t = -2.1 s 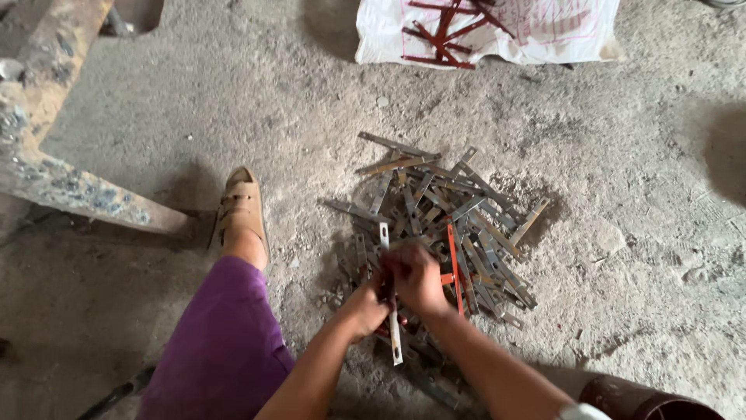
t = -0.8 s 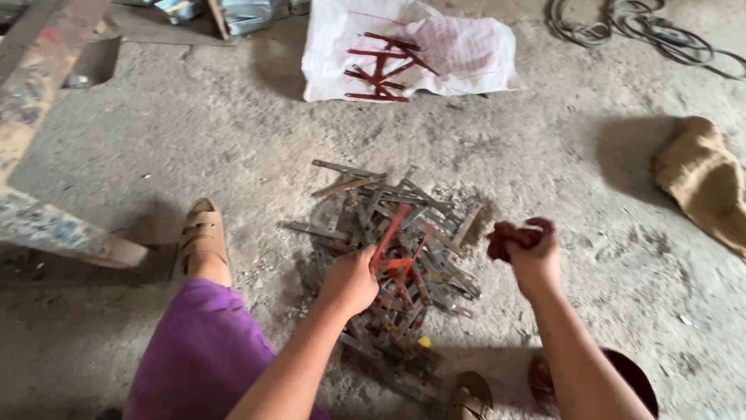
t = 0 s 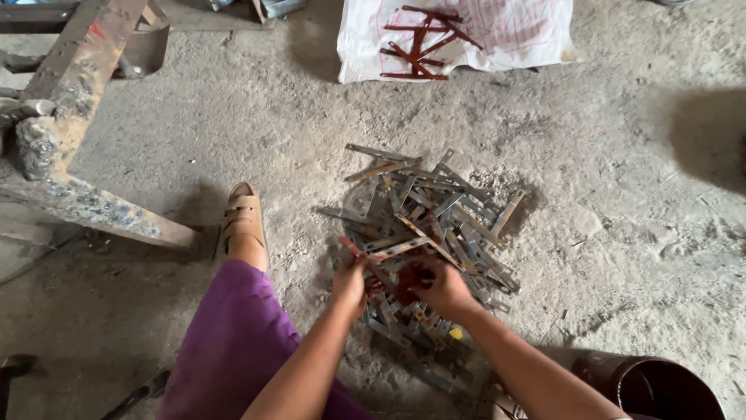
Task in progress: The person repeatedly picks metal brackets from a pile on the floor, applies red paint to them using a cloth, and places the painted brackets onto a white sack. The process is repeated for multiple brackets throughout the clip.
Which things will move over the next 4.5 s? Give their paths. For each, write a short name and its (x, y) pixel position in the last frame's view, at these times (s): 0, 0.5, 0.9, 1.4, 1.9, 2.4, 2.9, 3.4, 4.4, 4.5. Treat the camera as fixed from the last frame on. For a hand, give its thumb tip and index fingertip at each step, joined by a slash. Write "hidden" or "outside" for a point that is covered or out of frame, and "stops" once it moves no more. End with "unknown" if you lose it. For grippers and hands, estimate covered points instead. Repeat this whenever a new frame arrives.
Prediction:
red paint-soaked cloth: (413, 281) (381, 305) (410, 256) (364, 219) (402, 263) (375, 279) (424, 244) (442, 280) (512, 287) (559, 268)
H-shaped metal bracket: (399, 249) (413, 268) (408, 262) (416, 270) (406, 274) (405, 280) (392, 293) (399, 289) (397, 267) (399, 274)
left hand: (363, 259)/(371, 256) (367, 265)/(373, 269) (365, 248)/(378, 264) (377, 278)/(382, 271) (369, 278)/(373, 269) (360, 283)/(363, 281) (350, 288)/(351, 289) (353, 286)/(352, 287) (354, 268)/(359, 267) (359, 262)/(364, 259)
right hand: (415, 290)/(410, 271) (381, 314)/(377, 306) (408, 264)/(404, 250) (366, 220)/(359, 213) (403, 270)/(395, 258) (382, 285)/(374, 275) (426, 241)/(425, 234) (448, 288)/(442, 275) (509, 292)/(501, 296) (557, 271)/(556, 259)

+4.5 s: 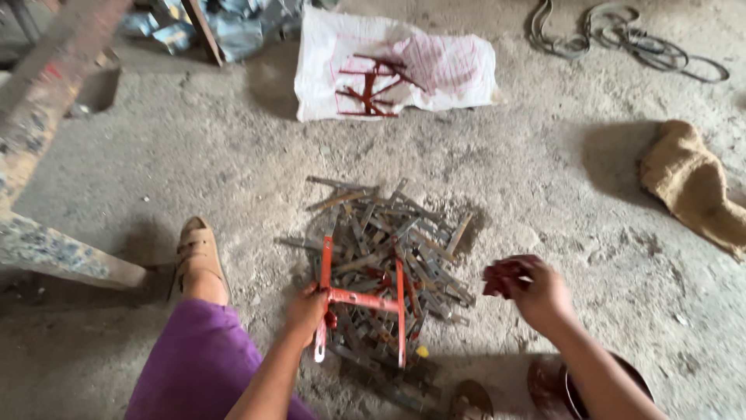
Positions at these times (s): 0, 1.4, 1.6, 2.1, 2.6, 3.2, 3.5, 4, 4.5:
red paint-soaked cloth: (505, 278) (491, 254) (475, 259) (413, 289) (385, 232) (466, 295) (371, 293) (408, 284) (360, 298)
H-shaped metal bracket: (364, 301) (364, 85) stops
left hand: (325, 290)/(329, 287) (331, 300)/(321, 303) (338, 292)/(319, 294) (332, 286)/(322, 284) (327, 289)/(317, 288) (332, 292)/(329, 292) (335, 299)/(333, 294) (334, 300)/(332, 295) (339, 303)/(342, 286)
right hand: (503, 280)/(501, 270) (491, 247)/(490, 245) (472, 252)/(472, 251) (414, 294)/(409, 280) (385, 231)/(383, 228) (462, 294)/(454, 297) (370, 294)/(362, 286) (408, 289)/(407, 279) (361, 307)/(352, 292)

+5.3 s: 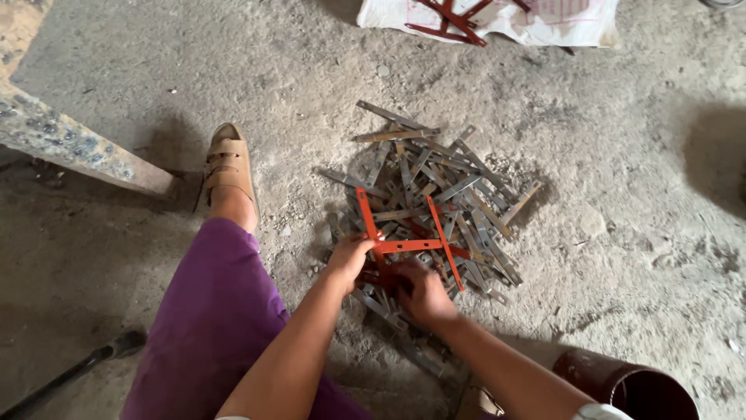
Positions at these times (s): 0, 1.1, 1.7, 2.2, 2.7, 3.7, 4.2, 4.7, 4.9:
red paint-soaked cloth: (390, 280) (482, 271) (401, 202) (400, 306) (407, 333) (380, 263) (433, 241) (442, 252) (461, 309)
H-shaped metal bracket: (408, 245) (404, 254) (417, 267) (420, 262) (412, 247) (394, 267) (393, 277) (393, 277) (400, 272)
left hand: (374, 240)/(379, 242) (384, 247)/(391, 242) (390, 272)/(397, 267) (387, 253)/(397, 255) (373, 249)/(382, 249) (356, 273)/(357, 272) stops
right hand: (398, 287)/(393, 270) (491, 268)/(484, 255) (403, 207)/(393, 194) (403, 314)/(399, 294) (409, 350)/(397, 342) (382, 273)/(372, 260) (444, 244)/(438, 234) (448, 256)/(442, 247) (465, 312)/(449, 303)

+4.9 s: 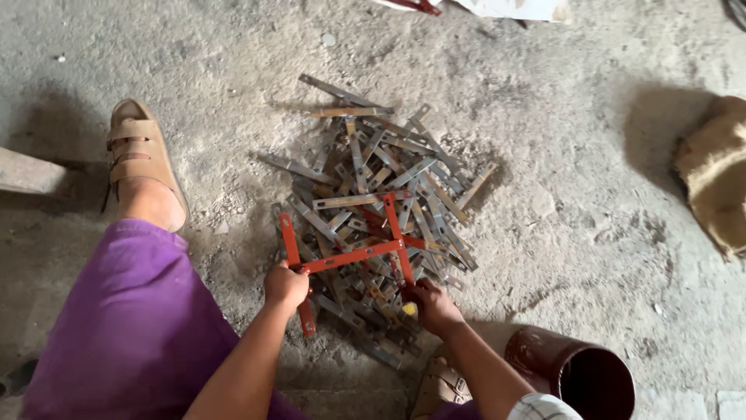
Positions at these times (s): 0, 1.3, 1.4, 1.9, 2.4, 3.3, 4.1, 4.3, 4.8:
red paint-soaked cloth: (413, 294) (629, 294) (613, 285) (524, 258) (496, 240) (478, 266) (402, 276) (412, 316) (379, 226)
H-shaped metal bracket: (351, 257) outside stops
H-shaped metal bracket: (356, 155) (356, 155) (356, 155) (356, 155) (356, 165) (348, 248) (341, 243) (342, 239) (335, 248)
left hand: (306, 271)/(302, 270) (506, 254)/(521, 233) (466, 285)/(473, 260) (316, 243)/(313, 242) (357, 218)/(354, 202) (299, 242)/(297, 250) (295, 236)/(288, 238) (293, 239)/(288, 243) (292, 241)/(283, 242)
right hand: (417, 296)/(400, 289) (646, 295)/(641, 272) (626, 289)/(621, 268) (530, 255)/(525, 237) (502, 238)/(498, 222) (475, 270)/(473, 255) (400, 280)/(390, 276) (408, 317)/(400, 321) (389, 226)/(384, 218)

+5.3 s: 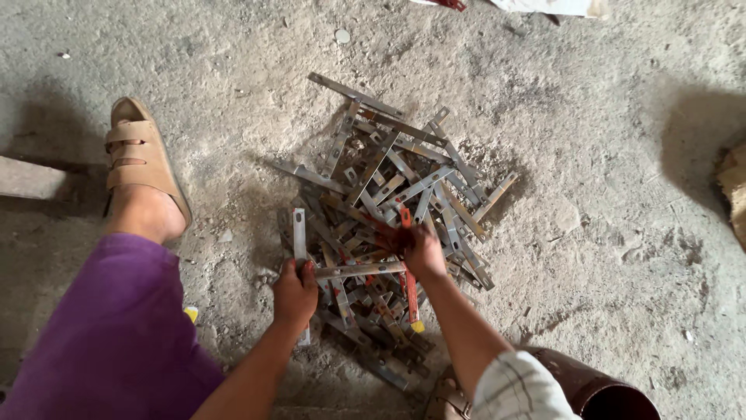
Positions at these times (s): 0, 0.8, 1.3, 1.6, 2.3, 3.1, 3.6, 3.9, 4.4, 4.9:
red paint-soaked cloth: (399, 240) (344, 299) (417, 260) (354, 296) (339, 233) (353, 284) (352, 304) (373, 356) (512, 299) (495, 282)
H-shaped metal bracket: (357, 270) (377, 275) (374, 277) (376, 277) (378, 279) (384, 276) (375, 263) (373, 263) (395, 266) (385, 255)
left hand: (311, 267)/(307, 267) (328, 291)/(335, 275) (335, 291)/(338, 271) (332, 292)/(340, 269) (343, 305)/(350, 273) (337, 262)/(357, 265) (334, 268)/(344, 263) (331, 267)/(340, 264) (376, 269)/(379, 262) (345, 262)/(342, 241)
right hand: (408, 241)/(401, 233) (351, 300)/(341, 288) (421, 265)/(423, 250) (362, 303)/(352, 288) (341, 243)/(331, 233) (356, 289)/(349, 270) (356, 307)/(353, 290) (379, 371)/(364, 368) (523, 293)/(515, 277) (498, 282)/(502, 262)

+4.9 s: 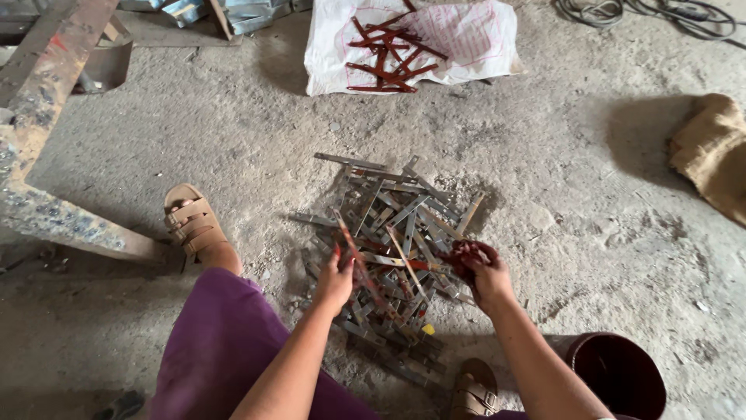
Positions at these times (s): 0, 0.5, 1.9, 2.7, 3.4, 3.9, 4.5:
red paint-soaked cloth: (466, 259) (356, 288) (361, 259) (336, 292) (397, 254) (411, 277) (495, 253)
H-shaped metal bracket: (382, 260) (373, 264) (362, 260) (371, 265) (359, 265) (361, 266) (377, 286)
left hand: (349, 264)/(346, 251) (348, 265)/(349, 260) (344, 282)/(346, 282) (332, 298)/(337, 285) (329, 292)/(329, 286) (331, 288)/(331, 284) (334, 279)/(339, 277)
right hand: (467, 257)/(469, 243) (362, 294)/(348, 275) (360, 261)/(351, 254) (346, 294)/(337, 280) (405, 256)/(403, 247) (410, 281)/(404, 276) (493, 258)/(489, 252)

